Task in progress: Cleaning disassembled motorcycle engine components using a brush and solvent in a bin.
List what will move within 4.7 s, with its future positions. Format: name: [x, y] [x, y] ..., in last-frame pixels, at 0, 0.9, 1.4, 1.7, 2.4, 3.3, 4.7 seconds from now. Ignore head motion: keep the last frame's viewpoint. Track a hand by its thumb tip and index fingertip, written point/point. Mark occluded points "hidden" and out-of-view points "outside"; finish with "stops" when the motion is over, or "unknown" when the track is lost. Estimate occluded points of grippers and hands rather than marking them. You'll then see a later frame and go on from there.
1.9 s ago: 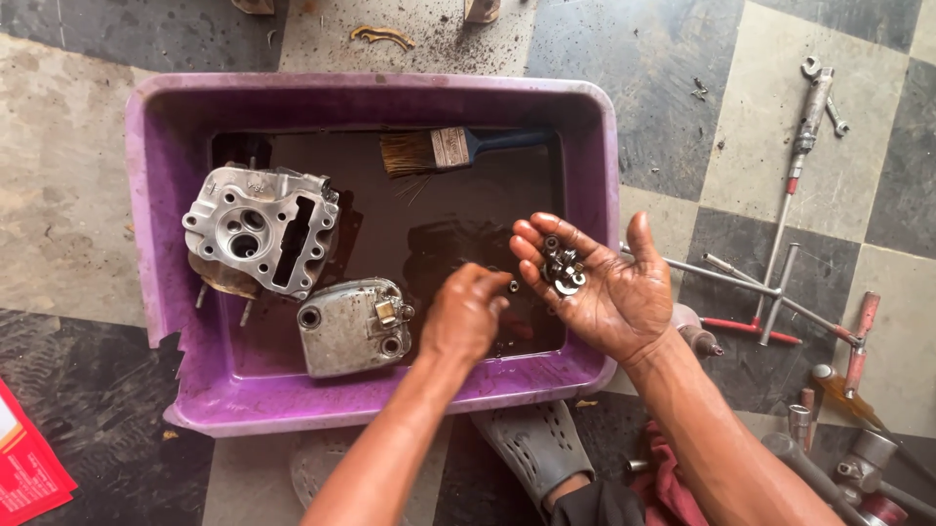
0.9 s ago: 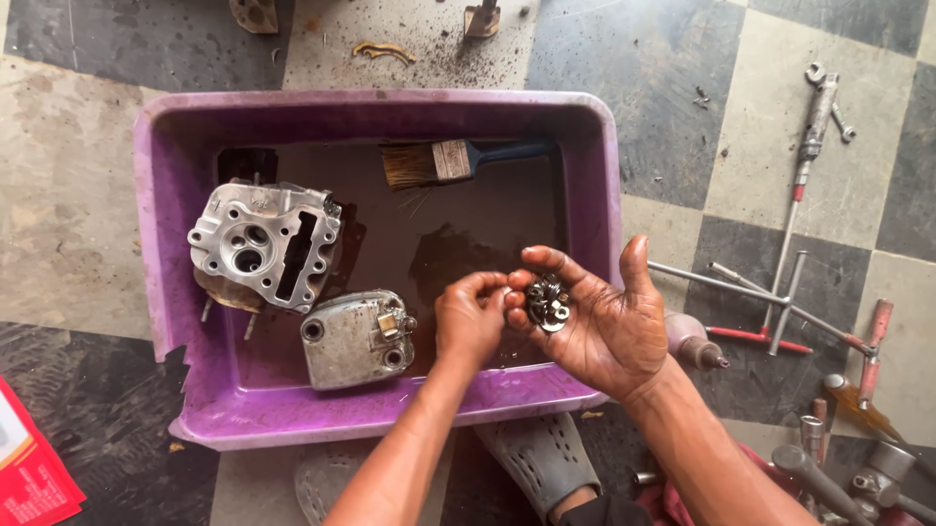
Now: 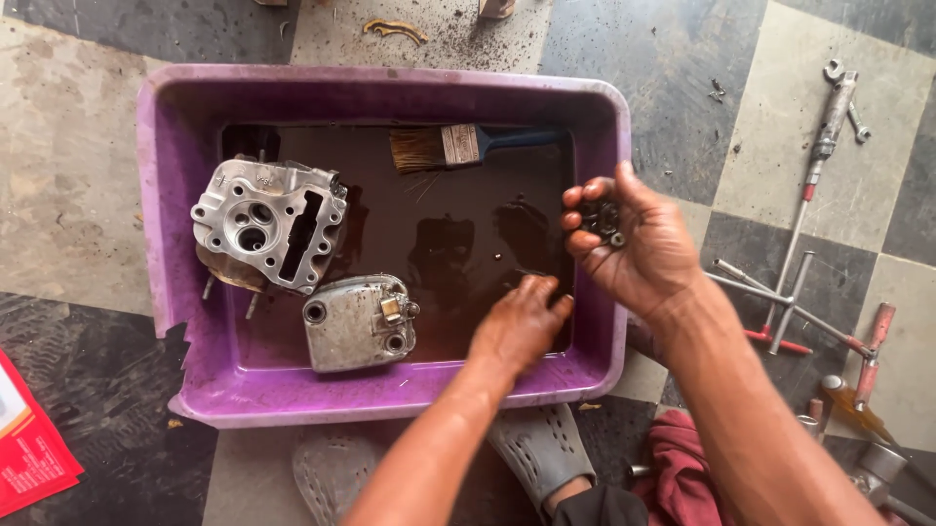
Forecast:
handful of small metal nuts and washers: [601, 222] [605, 235] stops
left hand: [549, 309]/[564, 298] [545, 314]/[559, 294] [545, 324]/[549, 322] [558, 328]/[550, 326] [551, 327]/[550, 331] [542, 322]/[550, 315] [553, 266]/[546, 268]
right hand: [630, 160]/[599, 193] [638, 179]/[599, 201] [639, 182]/[602, 203] [639, 185]/[604, 205] [637, 187]/[601, 208] [637, 188]/[602, 209] [626, 185]/[595, 211]

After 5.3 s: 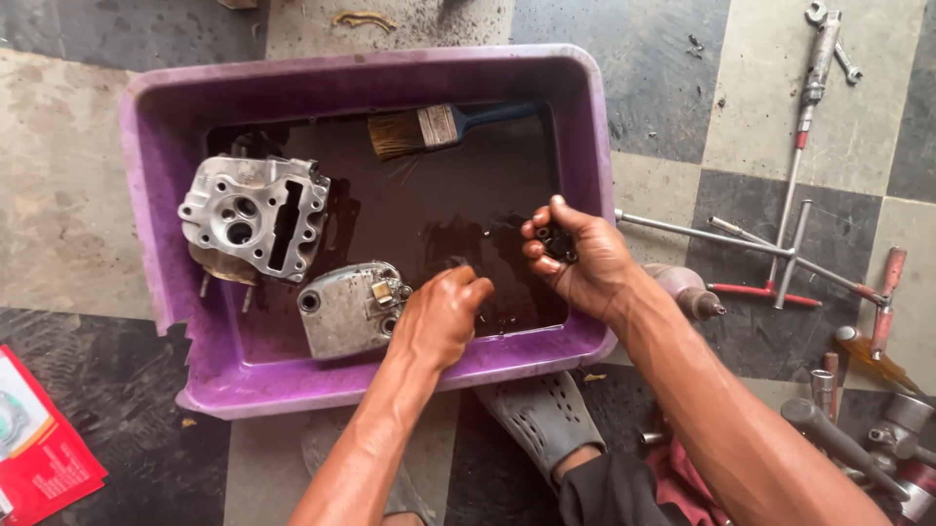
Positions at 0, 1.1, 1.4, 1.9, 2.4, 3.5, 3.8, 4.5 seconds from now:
handful of small metal nuts and washers: [557, 243] [552, 249] [551, 240] [558, 242] [560, 242] [542, 261] [544, 247] [556, 244]
left hand: [479, 291]/[479, 301] [544, 253]/[547, 241] [473, 273]/[479, 260] [503, 335]/[500, 334] [512, 322]/[511, 319] [520, 255]/[533, 241] [495, 296]/[502, 287] [489, 276]/[491, 280]
right hand: [557, 196]/[544, 219] [573, 196]/[530, 213] [574, 193]/[537, 206] [584, 191]/[542, 206] [590, 189]/[546, 204] [538, 209]/[513, 225] [567, 197]/[518, 208] [581, 198]/[536, 206]

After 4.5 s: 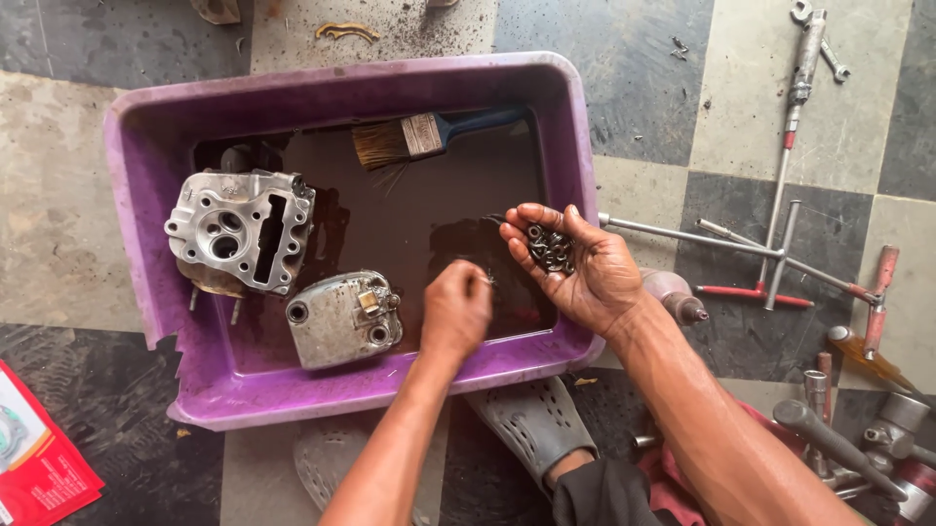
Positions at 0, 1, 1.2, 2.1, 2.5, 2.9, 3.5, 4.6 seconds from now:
handful of small metal nuts and washers: [550, 248] [502, 262] [491, 267] [471, 273] [486, 271] [484, 268] hidden [487, 275]
pinkish plastic squeeze bottle with nozzle: [667, 298] [667, 298] [667, 298] [663, 305] [705, 238] [639, 259] [646, 286] [631, 335]
left hand: [485, 280]/[488, 284] [449, 194]/[528, 181] [459, 188]/[530, 175] [447, 224]/[491, 239] [481, 218]/[492, 250] [460, 204]/[481, 252] [465, 210]/[493, 246] [466, 215]/[494, 249]
right hand: [574, 202]/[529, 210] [553, 239]/[498, 241] [590, 260]/[500, 229] [682, 279]/[652, 289] [674, 298]/[706, 202] [558, 338]/[654, 213] [556, 338]/[699, 220] [556, 346]/[704, 226]

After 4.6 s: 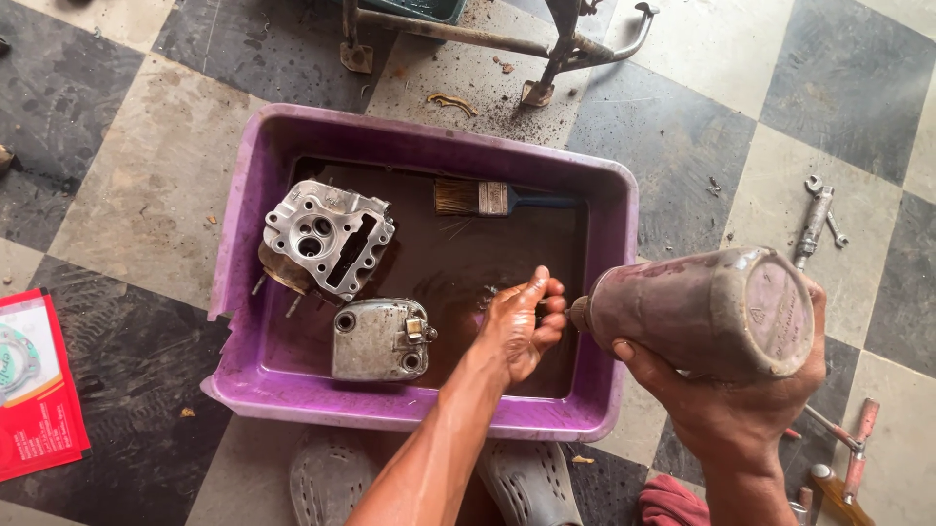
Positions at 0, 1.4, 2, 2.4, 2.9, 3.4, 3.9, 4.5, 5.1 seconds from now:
pinkish plastic squeeze bottle with nozzle: [699, 313] [714, 297] [689, 399] [703, 389] [703, 389] [703, 389] hidden hidden hidden
left hand: [534, 260]/[551, 291] [550, 276]/[569, 299] [597, 251]/[576, 311] [690, 191]/[639, 298] [591, 291]/[558, 326] [576, 304]/[563, 338] [425, 277]/[435, 322] outside outside
right hand: [623, 342]/[741, 270] [692, 325]/[733, 270] [708, 397]/[657, 401] [640, 456]/[632, 460] [577, 442]/[581, 443] [576, 404]/[576, 401] [542, 318]/[527, 324] [571, 286]/[556, 296] [567, 283]/[554, 290]

